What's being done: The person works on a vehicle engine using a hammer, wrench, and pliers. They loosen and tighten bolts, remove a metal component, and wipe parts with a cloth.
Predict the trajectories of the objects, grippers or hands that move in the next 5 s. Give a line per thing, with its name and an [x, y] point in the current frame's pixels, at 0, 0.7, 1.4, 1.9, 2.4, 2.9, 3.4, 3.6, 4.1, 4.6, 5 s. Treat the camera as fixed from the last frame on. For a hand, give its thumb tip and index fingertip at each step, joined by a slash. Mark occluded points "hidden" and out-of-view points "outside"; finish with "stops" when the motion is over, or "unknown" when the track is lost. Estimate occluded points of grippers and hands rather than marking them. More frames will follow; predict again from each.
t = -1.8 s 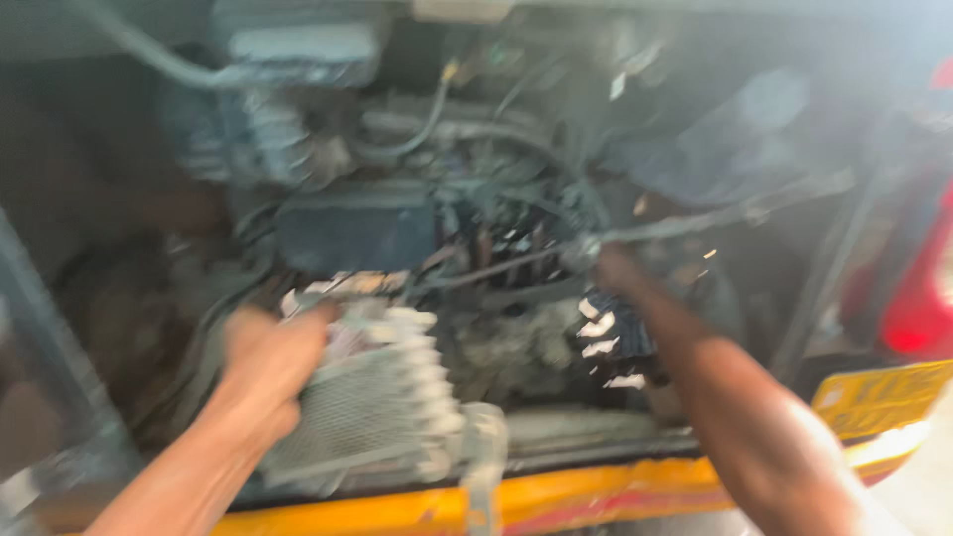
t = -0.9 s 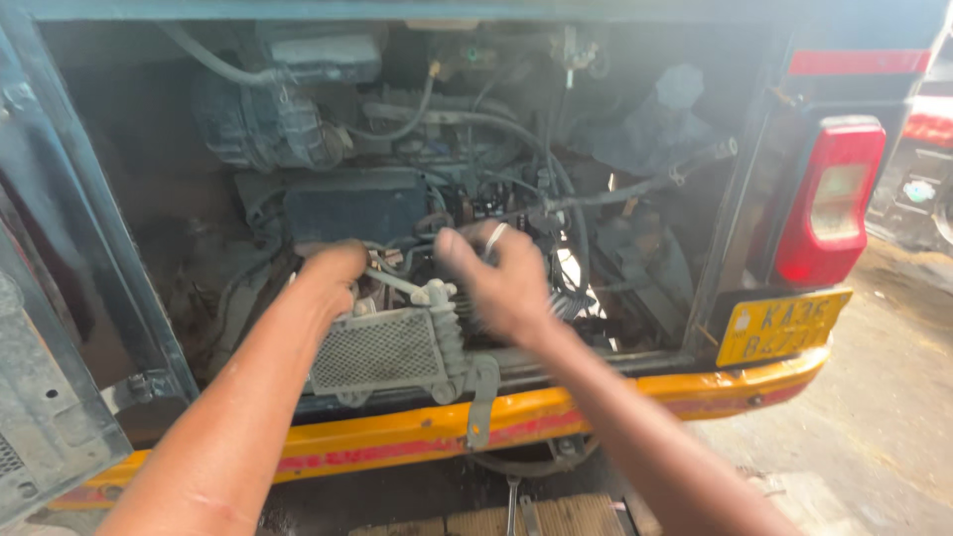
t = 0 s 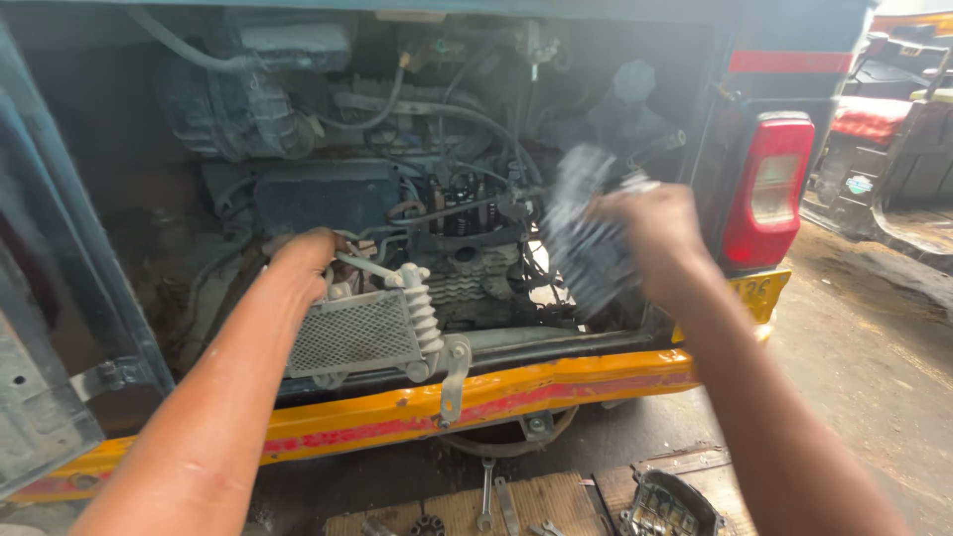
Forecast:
metal oil cooler with attached pipes: [354, 331] [355, 336] [434, 365] [403, 366] [315, 409] [180, 516] outside outside outside hidden outside
black and white striped cloth: [593, 231] hidden hidden hidden hidden [390, 321] [294, 339] [172, 407] outside outside outside
left hand: [346, 240]/[353, 239] [319, 236]/[332, 244] [324, 265]/[338, 266] [277, 261]/[283, 256] [192, 264]/[173, 266] [148, 346]/[153, 288] outside outside outside unknown
right hand: [597, 204]/[595, 205] [381, 305]/[399, 294] [473, 319]/[478, 276] [453, 327]/[474, 271] [396, 396]/[392, 349] [346, 262]/[356, 262] [204, 277]/[227, 250] [57, 371]/[86, 335] unknown

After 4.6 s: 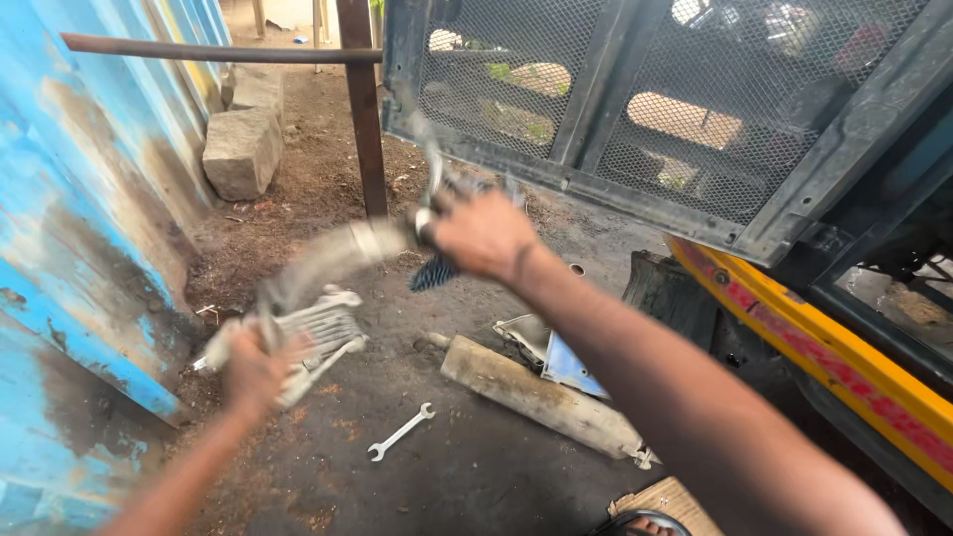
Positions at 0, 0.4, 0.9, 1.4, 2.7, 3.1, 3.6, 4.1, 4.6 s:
metal oil cooler with attached pipes: [310, 337] [330, 383] [327, 379] hidden hidden hidden hidden hidden hidden
black and white striped cloth: [439, 268] [570, 364] [609, 378] [873, 289] outside outside outside outside outside
left hand: [294, 328]/[285, 337] [433, 417]/[416, 383] [495, 372]/[485, 351] [864, 230]/[898, 257] outside outside outside outside outside
right hand: [443, 227]/[433, 217] [522, 325]/[532, 292] [612, 345]/[607, 314] [874, 277]/[931, 233] outside outside outside outside outside

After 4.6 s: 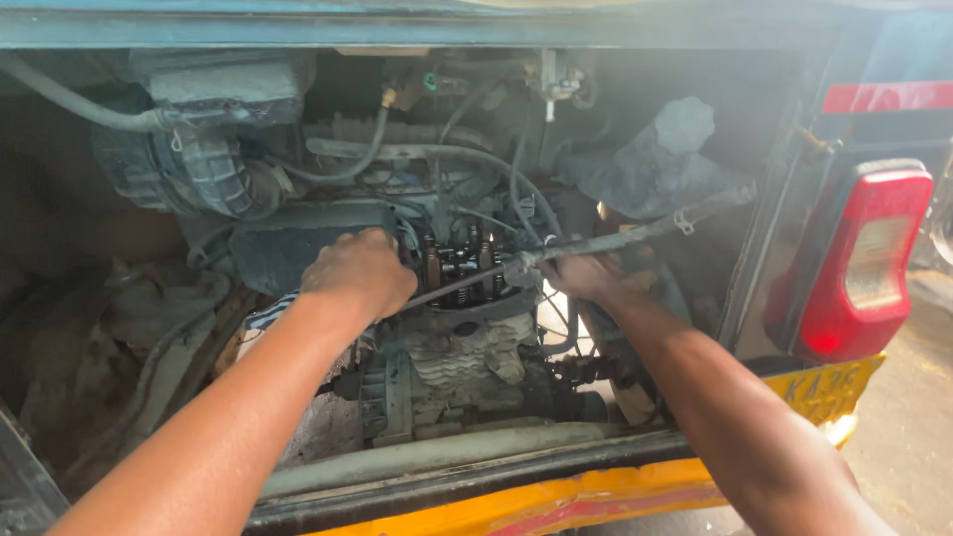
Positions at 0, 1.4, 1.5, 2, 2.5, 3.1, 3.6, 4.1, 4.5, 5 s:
black and white striped cloth: [271, 316] [273, 310] [279, 313] [282, 311] [282, 312] [281, 308] [278, 309] [283, 278] [289, 275] [290, 282]
thin black rubber hose: [518, 205] [508, 210] [507, 211] [510, 210] [514, 212] [539, 187] [509, 164] [505, 191] [495, 168] [555, 82]
left hand: [392, 276]/[383, 254] [399, 284]/[383, 264] [397, 284]/[382, 262] [413, 279]/[387, 257] [411, 275]/[388, 262] [405, 274]/[387, 259] [400, 274]/[383, 255] [424, 270]/[396, 263] [422, 270]/[397, 255] [415, 273]/[399, 249]
right hand: [545, 263]/[557, 256] [551, 270]/[559, 260] [551, 273]/[560, 259] [558, 273]/[571, 262] [565, 253]/[582, 246] [586, 253]/[593, 248] [576, 267]/[588, 258] [560, 242]/[566, 235] [570, 223]/[582, 189] [638, 76]/[639, 57]

